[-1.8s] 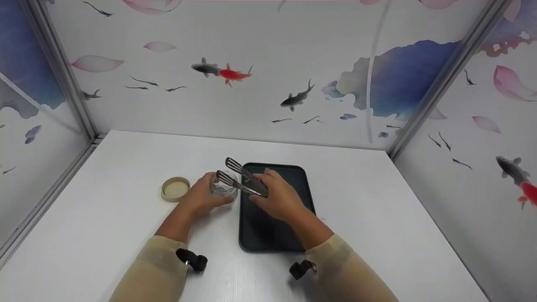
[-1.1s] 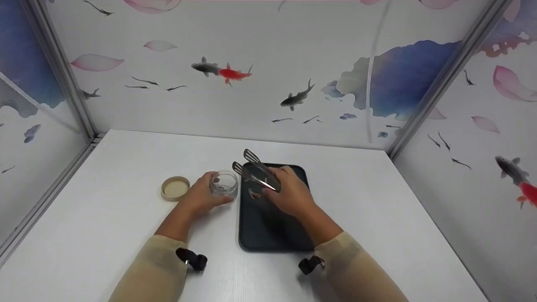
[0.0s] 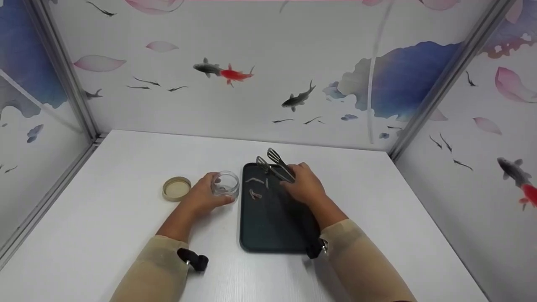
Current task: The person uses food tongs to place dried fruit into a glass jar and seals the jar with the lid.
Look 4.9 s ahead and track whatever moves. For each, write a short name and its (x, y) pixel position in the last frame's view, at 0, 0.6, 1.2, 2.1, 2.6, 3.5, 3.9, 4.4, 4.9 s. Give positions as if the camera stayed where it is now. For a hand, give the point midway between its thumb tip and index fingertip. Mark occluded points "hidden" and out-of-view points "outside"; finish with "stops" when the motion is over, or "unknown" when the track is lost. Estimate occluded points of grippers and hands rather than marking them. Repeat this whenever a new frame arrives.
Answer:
metal food tongs: (278, 169) (280, 172) (281, 175) (281, 175) (281, 171) (269, 170) (258, 171) (249, 177) (246, 179)
small dried fruit piece: (265, 170) (265, 170) (265, 170) (266, 169) (265, 165) (251, 163) (239, 164) (228, 170) hidden
right hand: (288, 174) (289, 178) (290, 183) (291, 182) (290, 179) (279, 178) (269, 180) (259, 186) (258, 187)

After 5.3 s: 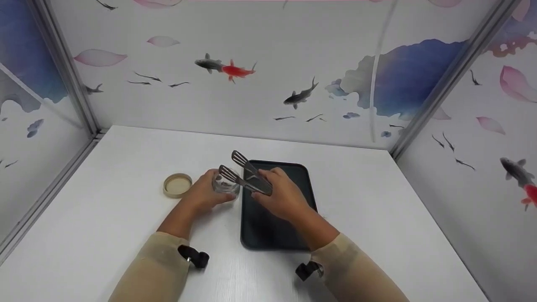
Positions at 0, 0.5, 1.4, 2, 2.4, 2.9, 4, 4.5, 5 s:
metal food tongs: (248, 175) (256, 174) (278, 177) (282, 183) (284, 184) (286, 186) (288, 184) (289, 182) (286, 179)
right hand: (259, 183) (268, 181) (288, 185) (294, 190) (296, 192) (297, 192) (299, 192) (300, 189) (297, 187)

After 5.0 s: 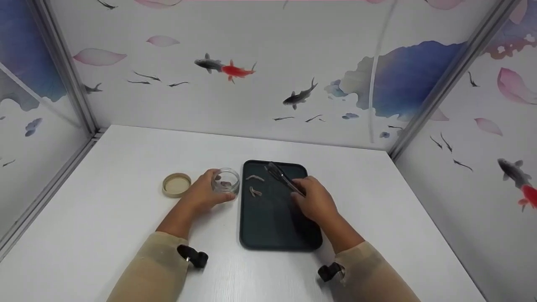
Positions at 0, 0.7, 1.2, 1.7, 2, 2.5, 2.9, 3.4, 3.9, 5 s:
metal food tongs: (285, 179) (269, 176) (253, 175) (246, 179) (244, 180) (245, 180) (255, 181) (264, 183) (268, 187) (270, 197)
small dried fruit piece: (266, 168) (246, 165) (229, 165) (219, 170) hidden hidden hidden hidden hidden hidden
right hand: (296, 187) (280, 185) (265, 185) (256, 188) (255, 189) (259, 188) (267, 189) (276, 191) (280, 195) (280, 205)

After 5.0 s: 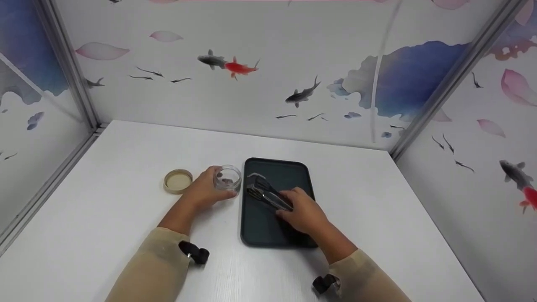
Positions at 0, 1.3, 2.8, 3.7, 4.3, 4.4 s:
metal food tongs: (271, 195) (273, 190) (246, 176) (243, 177) (255, 171) (258, 171)
forked dried fruit piece: (254, 190) (254, 182) (226, 167) hidden hidden hidden
right hand: (282, 203) (283, 198) (257, 185) (255, 184) (267, 179) (271, 178)

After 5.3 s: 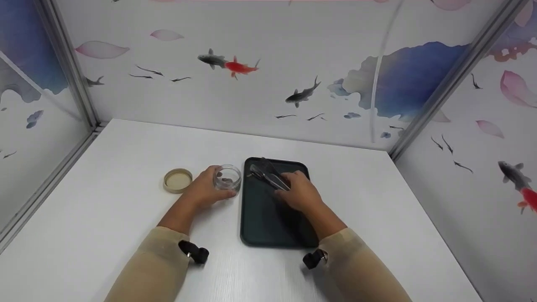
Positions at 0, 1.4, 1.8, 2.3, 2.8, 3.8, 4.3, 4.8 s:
metal food tongs: (270, 175) (276, 176) (279, 168) (271, 169) (252, 171) (250, 176) (258, 172) (278, 172)
long curved dried fruit strip: (253, 174) (256, 166) (257, 158) (247, 157) (226, 160) hidden hidden hidden
right hand: (283, 183) (286, 185) (288, 177) (281, 178) (262, 180) (261, 184) (270, 180) (290, 179)

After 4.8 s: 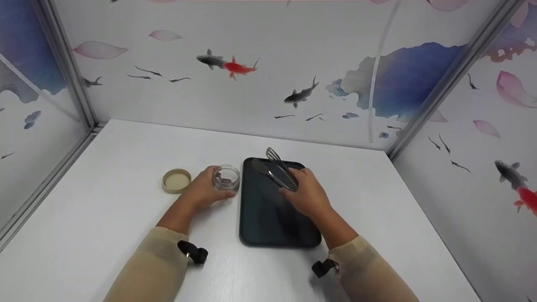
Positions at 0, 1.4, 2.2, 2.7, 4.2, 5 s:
metal food tongs: (277, 172) (341, 186) (342, 190) (331, 202) stops
left hand: (231, 180) (231, 180) (231, 180) (231, 180) (223, 177) (180, 168)
right hand: (288, 179) (347, 195) (353, 197) (337, 178) (246, 177) (235, 178)

